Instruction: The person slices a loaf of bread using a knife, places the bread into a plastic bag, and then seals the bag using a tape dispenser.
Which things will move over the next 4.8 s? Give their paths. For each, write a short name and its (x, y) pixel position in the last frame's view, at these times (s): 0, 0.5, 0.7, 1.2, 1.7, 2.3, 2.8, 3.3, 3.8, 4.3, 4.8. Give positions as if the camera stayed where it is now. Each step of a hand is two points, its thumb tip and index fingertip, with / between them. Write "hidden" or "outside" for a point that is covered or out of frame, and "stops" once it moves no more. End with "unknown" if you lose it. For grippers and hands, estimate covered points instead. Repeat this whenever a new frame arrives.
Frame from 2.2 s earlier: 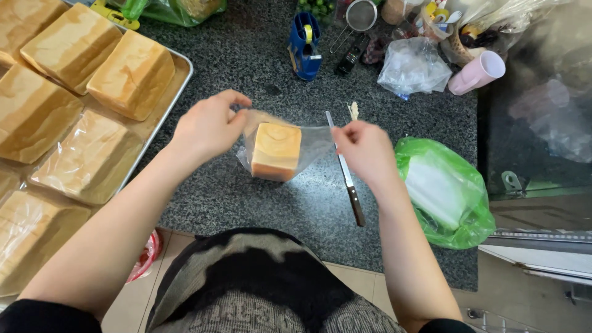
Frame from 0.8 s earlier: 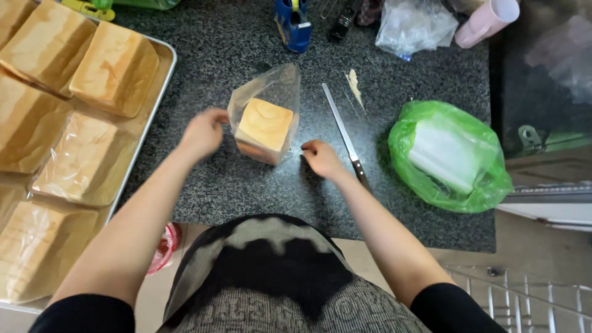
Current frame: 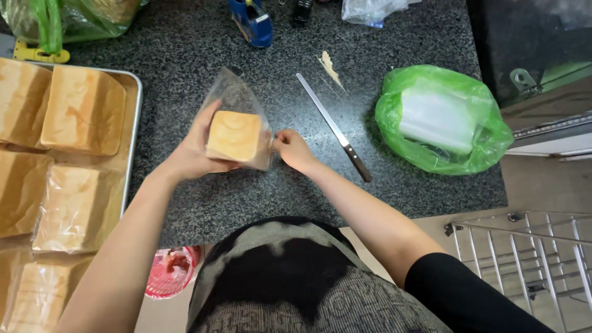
bread loaf in clear plastic bag: (237, 137) (236, 138) (235, 139) (243, 138) (249, 137) (260, 123) (258, 136) (257, 132) (245, 128) (242, 132) (249, 130)
left hand: (236, 176)/(216, 102) (235, 174)/(218, 103) (232, 173)/(217, 105) (244, 172)/(234, 104) (252, 173)/(218, 104) (276, 148)/(237, 114) (236, 123)/(246, 102) (228, 165)/(210, 148) (216, 143)/(213, 127) (208, 137)/(217, 114) (256, 161)/(214, 129)
right hand: (274, 144)/(275, 146) (289, 145)/(289, 145) (293, 149)/(292, 149) (300, 148)/(301, 151) (302, 139)/(304, 136) (294, 122)/(285, 111) (299, 132)/(267, 143) (304, 64)/(270, 75) (276, 108)/(264, 91) (263, 175)/(261, 121) (265, 140)/(278, 108)

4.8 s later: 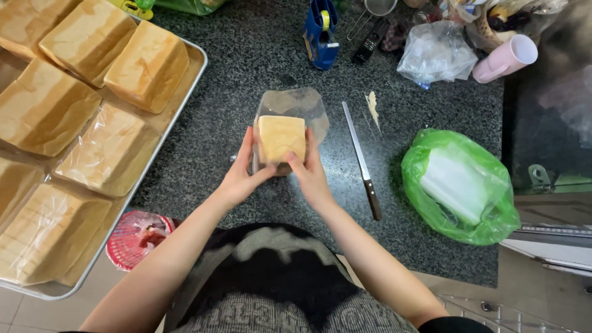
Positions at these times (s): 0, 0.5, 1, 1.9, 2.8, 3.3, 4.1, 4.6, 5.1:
left hand: (276, 170)/(248, 127) (277, 147)/(251, 122) (271, 147)/(248, 125) (269, 146)/(250, 118) (283, 171)/(289, 141) (284, 169)/(291, 141) (285, 166)/(292, 138) (278, 168)/(286, 148) (272, 163)/(279, 136)
right hand: (290, 154)/(311, 130) (292, 153)/(310, 134) (291, 152)/(309, 126) (275, 160)/(274, 134) (302, 155)/(308, 127) (304, 124)/(317, 97) (272, 120)/(266, 111) (284, 138)/(275, 132) (286, 163)/(285, 149)

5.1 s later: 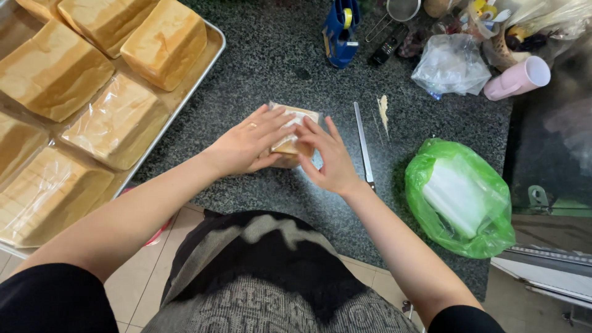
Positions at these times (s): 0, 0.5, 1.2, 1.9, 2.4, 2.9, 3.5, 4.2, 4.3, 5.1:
bread loaf in clear plastic bag: (293, 132) (292, 130) (302, 124) (305, 126) (303, 127) stops
blue tape dispenser: (340, 33) (340, 33) (341, 29) (348, 102) (349, 110) (349, 108) (343, 113) stops
left hand: (283, 155)/(294, 128) (284, 153)/(291, 142) (288, 145)/(298, 136) (294, 148)/(303, 137) stops
right hand: (297, 156)/(297, 141) (308, 167)/(301, 147) (337, 48)/(354, 46) (347, 126)/(356, 121) (365, 114)/(365, 120) (371, 126)/(367, 131) (365, 143)/(361, 145) (364, 131)/(359, 145) (362, 133)/(357, 146) (355, 143)/(349, 143)

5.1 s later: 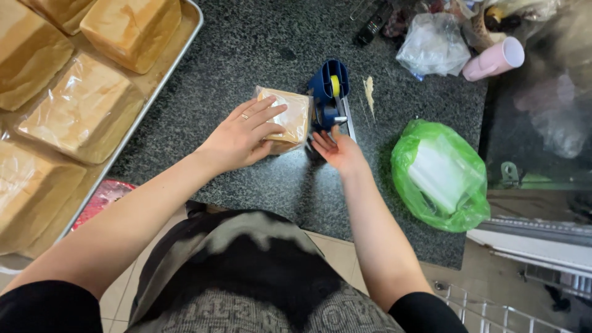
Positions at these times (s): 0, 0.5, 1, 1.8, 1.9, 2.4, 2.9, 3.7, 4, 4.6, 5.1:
bread loaf in clear plastic bag: (283, 118) (282, 121) (280, 121) (269, 120) stops
left hand: (272, 140)/(281, 128) (272, 140)/(282, 129) (270, 142)/(279, 115) (257, 142)/(269, 111) (256, 142)/(271, 115) (259, 141)/(274, 129) (261, 146)/(274, 130) (274, 148)/(273, 130) stops
right hand: (337, 128)/(331, 128) (351, 120)/(345, 122) (313, 144)/(341, 129) (278, 167)/(300, 161) (277, 167)/(299, 162) (278, 168)/(298, 165) (276, 167)/(296, 165) (275, 168)/(293, 163) stops

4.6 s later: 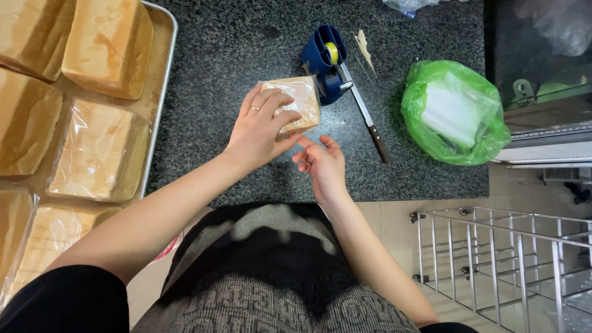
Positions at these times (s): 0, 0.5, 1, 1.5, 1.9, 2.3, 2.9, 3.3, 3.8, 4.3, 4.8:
bread loaf in clear plastic bag: (292, 105) (292, 104) (292, 104) (290, 103) (291, 103) (291, 102) (290, 105) (290, 104) (282, 110) (285, 114) (276, 115)
left hand: (300, 132)/(296, 114) (301, 130)/(296, 114) (301, 129)/(296, 114) (301, 124)/(294, 112) (300, 124)/(294, 111) (302, 124)/(294, 111) (307, 126)/(304, 92) (301, 130)/(297, 84) (292, 167)/(296, 128) (303, 140)/(281, 91) (279, 156)/(273, 114)
right hand: (309, 147)/(321, 137) (308, 148)/(319, 137) (309, 150)/(318, 140) (308, 150)/(316, 141) (309, 150)/(316, 143) (309, 152)/(317, 144) (311, 152)/(318, 147) (317, 157)/(322, 151) (317, 159)/(320, 153) (319, 157)/(322, 149) (279, 132)/(268, 105)

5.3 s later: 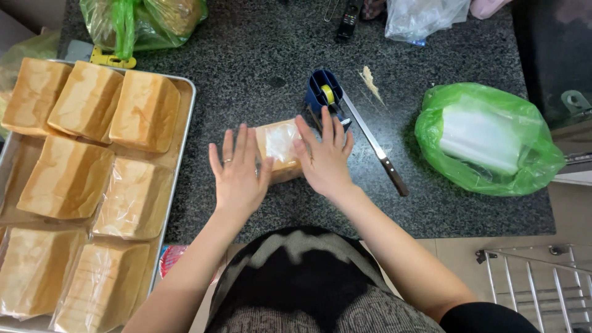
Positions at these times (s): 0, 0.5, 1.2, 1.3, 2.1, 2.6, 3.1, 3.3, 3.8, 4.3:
left hand: (271, 160)/(251, 132) (290, 176)/(239, 122) (297, 164)/(292, 87) (294, 159)/(280, 77) (255, 174)/(212, 127) (279, 193)/(254, 152) (275, 190)/(255, 155) (259, 169)/(257, 163) (246, 160)/(237, 147) (241, 158)/(237, 152)
right hand: (297, 144)/(297, 121) (312, 134)/(301, 140) (335, 159)/(331, 164) (332, 166)/(325, 172) (329, 139)/(313, 141) (321, 124)/(310, 128) (326, 125)/(314, 126) (324, 128)/(315, 131) (329, 125)/(315, 128) (334, 128)/(323, 131)

